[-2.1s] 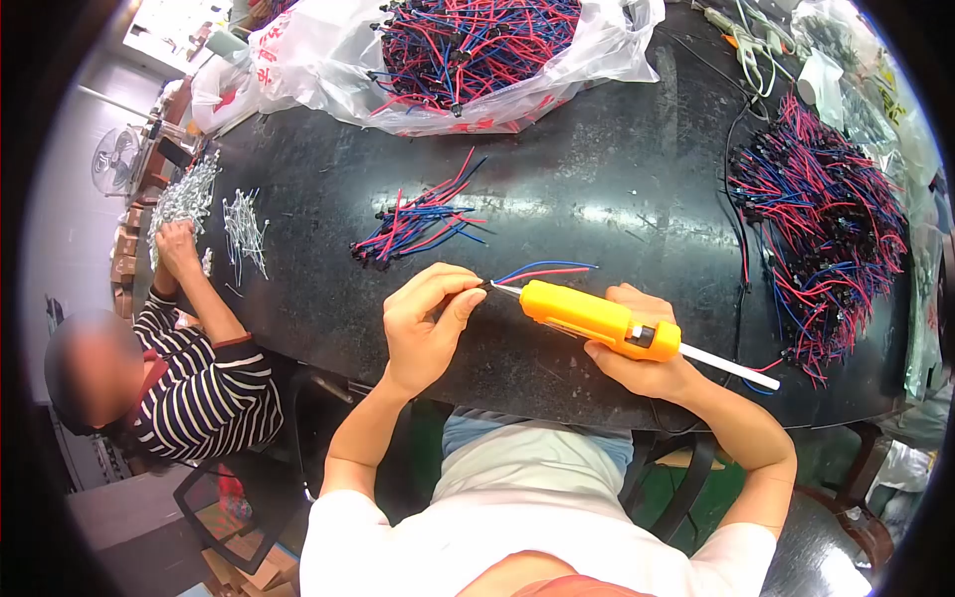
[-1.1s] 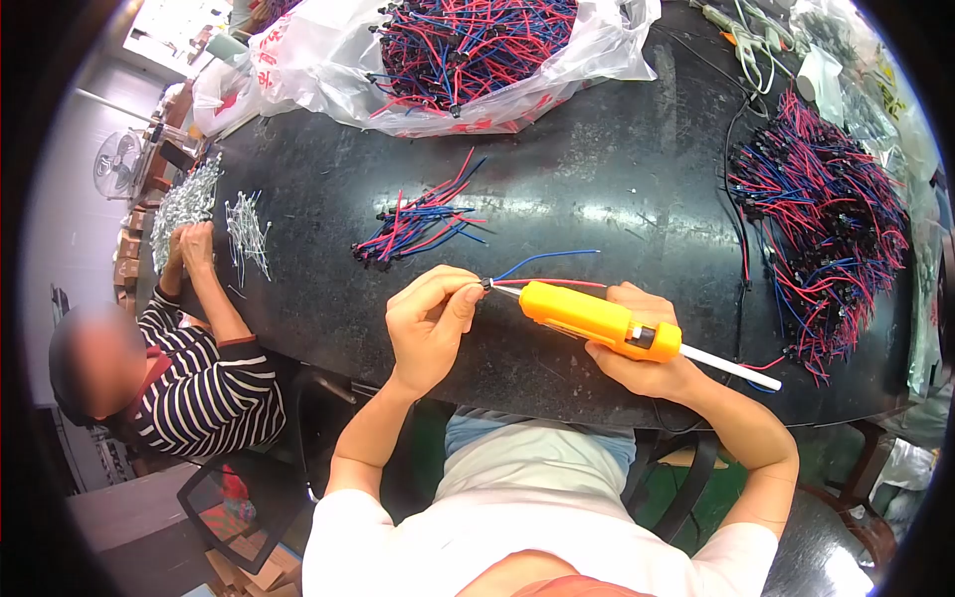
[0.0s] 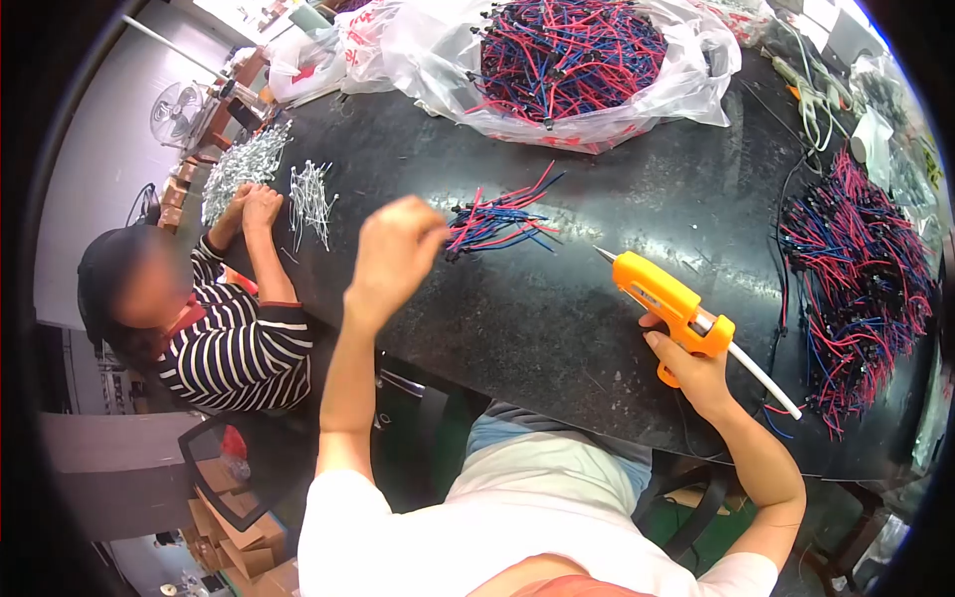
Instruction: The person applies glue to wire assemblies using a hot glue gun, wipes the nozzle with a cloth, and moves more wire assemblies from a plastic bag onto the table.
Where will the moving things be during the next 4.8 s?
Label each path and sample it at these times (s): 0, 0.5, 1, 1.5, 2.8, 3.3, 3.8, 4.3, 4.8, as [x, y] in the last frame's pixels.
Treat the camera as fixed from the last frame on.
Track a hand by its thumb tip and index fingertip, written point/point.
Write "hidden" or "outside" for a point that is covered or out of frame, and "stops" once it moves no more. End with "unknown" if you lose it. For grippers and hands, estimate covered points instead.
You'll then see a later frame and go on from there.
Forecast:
yellow hot glue gun: [668, 303] [667, 306] [652, 334] stops
red and blue wire assembly: [469, 221] [465, 231] [537, 262] [591, 290] [595, 288] [595, 287] [598, 283] [601, 288] [594, 291]
left hand: [440, 232]/[440, 219] [441, 260]/[438, 254] [488, 281]/[486, 274] [538, 305]/[536, 297] [542, 307]/[541, 297] stops
right hand: [650, 340]/[650, 305] [647, 345]/[649, 310] [639, 366]/[631, 350] [638, 367]/[651, 359] [641, 372]/[655, 360] stops

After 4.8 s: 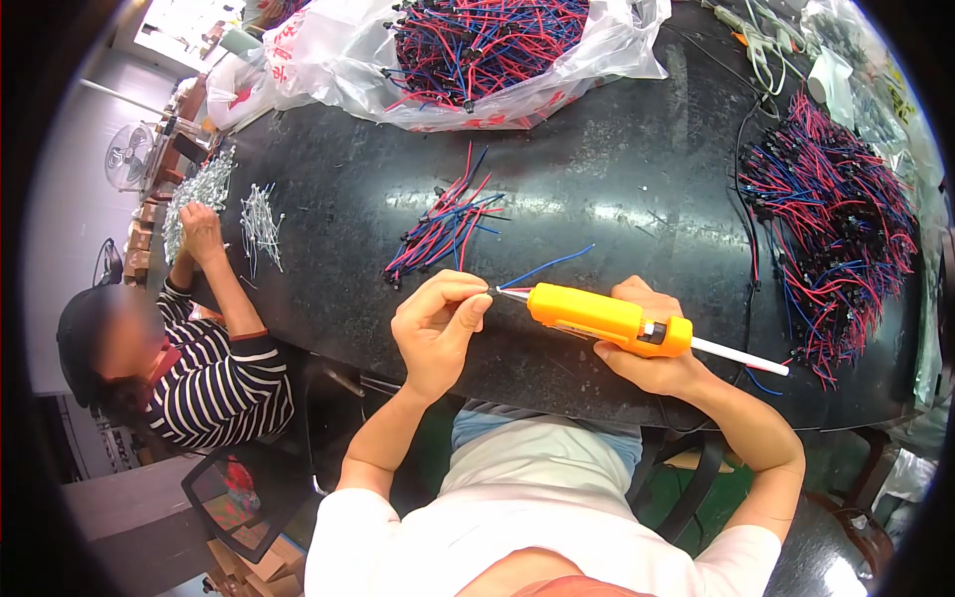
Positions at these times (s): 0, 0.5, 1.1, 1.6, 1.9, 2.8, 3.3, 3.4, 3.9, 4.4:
yellow hot glue gun: [607, 318] [607, 318] [605, 318] [633, 296] [637, 282] [646, 281] [638, 270] [633, 271] stops
red and blue wire assembly: [537, 273] [537, 273] [530, 272] [514, 263] [515, 162] [507, 197] hidden hidden hidden hidden
left hand: [484, 297]/[484, 293] [482, 295]/[486, 293] [473, 294]/[479, 297] [460, 282]/[467, 290] [445, 200]/[439, 197] [442, 217]/[433, 202] [427, 159]/[418, 153] [460, 270]/[439, 266] [446, 287]/[437, 281] [360, 111]/[357, 104]
right hand: [602, 350]/[618, 340] [598, 348]/[616, 340] [604, 351]/[602, 342] [621, 346]/[607, 326] [623, 327]/[608, 305] [627, 327]/[617, 314] [622, 314]/[609, 301] [619, 315]/[604, 300] [614, 318]/[602, 306] [616, 318]/[602, 297]

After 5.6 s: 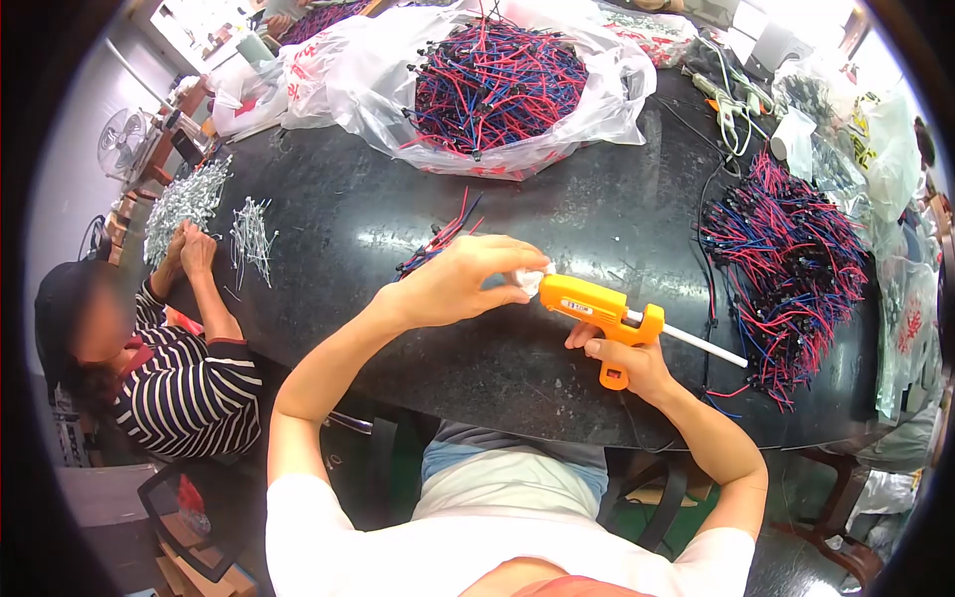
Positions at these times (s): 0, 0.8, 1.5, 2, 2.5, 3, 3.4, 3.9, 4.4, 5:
yellow hot glue gun: [600, 310] [612, 302] [610, 298] [607, 299] [583, 343] stops
small white cloth: [530, 279] [368, 191] [353, 161] hidden hidden hidden hidden hidden hidden hidden
red and blue wire assembly: hidden hidden hidden [453, 249] [496, 287] [532, 303] [532, 304] [533, 302] stops
left hand: [519, 298]/[546, 263] [369, 199]/[365, 163] [348, 168]/[342, 139] [419, 264]/[417, 248] [447, 305]/[444, 296] [481, 324]/[479, 312] stops
right hand: [589, 348]/[579, 334] [604, 343]/[589, 332] [603, 337]/[587, 331] [599, 338]/[583, 330] [573, 375]/[565, 359] [574, 368]/[578, 362] [574, 367]/[579, 362] stops

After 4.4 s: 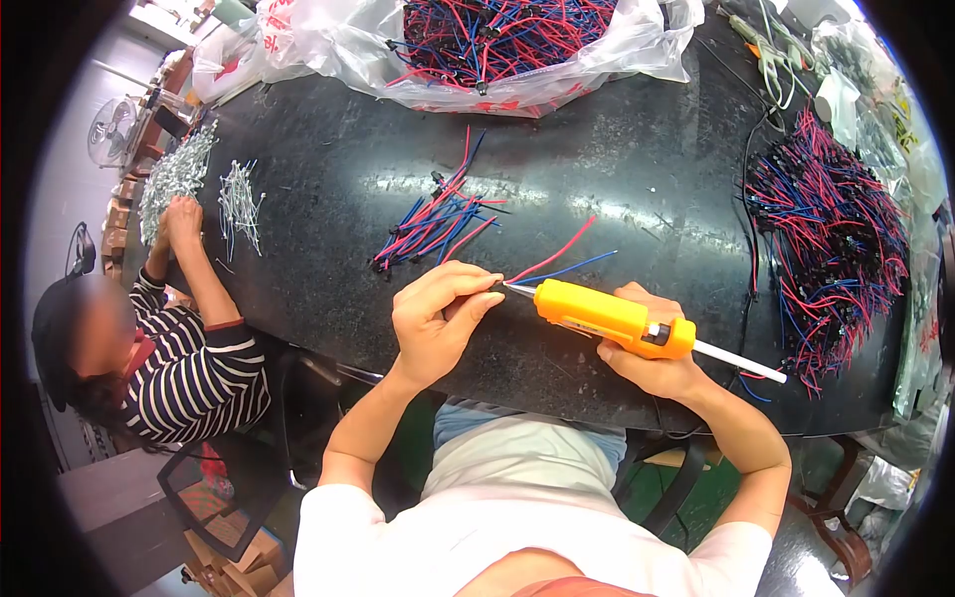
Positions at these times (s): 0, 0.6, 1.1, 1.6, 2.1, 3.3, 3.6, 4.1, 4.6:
yellow hot glue gun: [612, 318] [612, 319] [611, 320] [610, 321] [610, 321] [612, 319] [612, 320] [618, 318] [631, 295]
red and blue wire assembly: [554, 261] [552, 263] [552, 269] [553, 275] [543, 280] [547, 276] [550, 279] [534, 254] hidden
left hand: [496, 294]/[493, 279] [499, 295]/[494, 280] [497, 294]/[494, 284] [495, 290]/[494, 288] [492, 289]/[496, 291] [494, 283]/[484, 285] [504, 289]/[490, 291] [482, 270]/[470, 266] [439, 17]/[421, 0]
right hand: [603, 351]/[615, 341] [605, 351]/[618, 343] [607, 352]/[620, 341] [607, 355]/[618, 342] [607, 354]/[620, 344] [603, 354]/[603, 346] [604, 356]/[605, 345] [610, 356]/[604, 345] [611, 336]/[609, 314]

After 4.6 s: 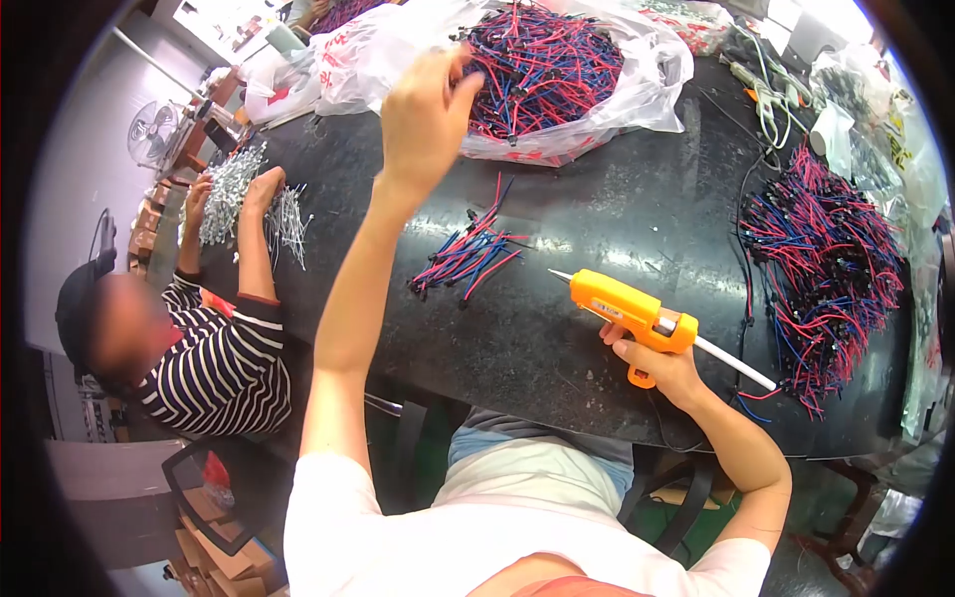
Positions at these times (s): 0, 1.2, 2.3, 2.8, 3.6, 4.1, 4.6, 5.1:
yellow hot glue gun: [631, 312] [607, 340] stops
red and blue wire assembly: [486, 272] [553, 307] [553, 305] [554, 306] [558, 307] [560, 307] [557, 301] [557, 300]
left hand: [482, 80]/[468, 65] [505, 315]/[505, 307] [507, 317]/[506, 309] [506, 318]/[503, 309] [507, 320]/[505, 314] [508, 319]/[508, 314] [503, 314]/[511, 319] [502, 313]/[512, 319]
right hand: [614, 348]/[612, 329] [604, 368]/[613, 364] [606, 369]/[620, 362] stops

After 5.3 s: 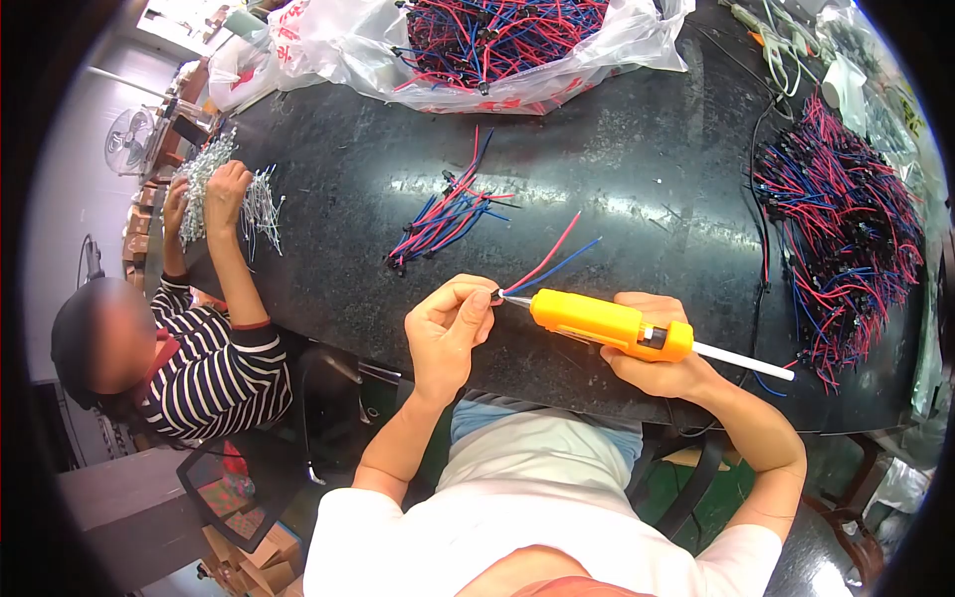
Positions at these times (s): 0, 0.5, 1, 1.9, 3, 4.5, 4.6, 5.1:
yellow hot glue gun: [610, 324] [614, 319] [625, 310] [647, 265] [632, 294] stops
red and blue wire assembly: [548, 263] [536, 258] [500, 220] hidden hidden hidden hidden hidden
red and blue wire assembly: [476, 158] [476, 158] [476, 158] [472, 163] [578, 221] [584, 226] stops
left hand: [483, 291]/[496, 296] [478, 291]/[489, 299] [441, 254]/[440, 251] [453, 189]/[448, 175] [517, 246]/[510, 231] [523, 258]/[513, 244] stops
right hand: [604, 351]/[629, 348] [610, 349]/[604, 342] [613, 344]/[604, 331] [628, 308]/[621, 286] [617, 325]/[614, 316] [616, 325]/[639, 322] stops

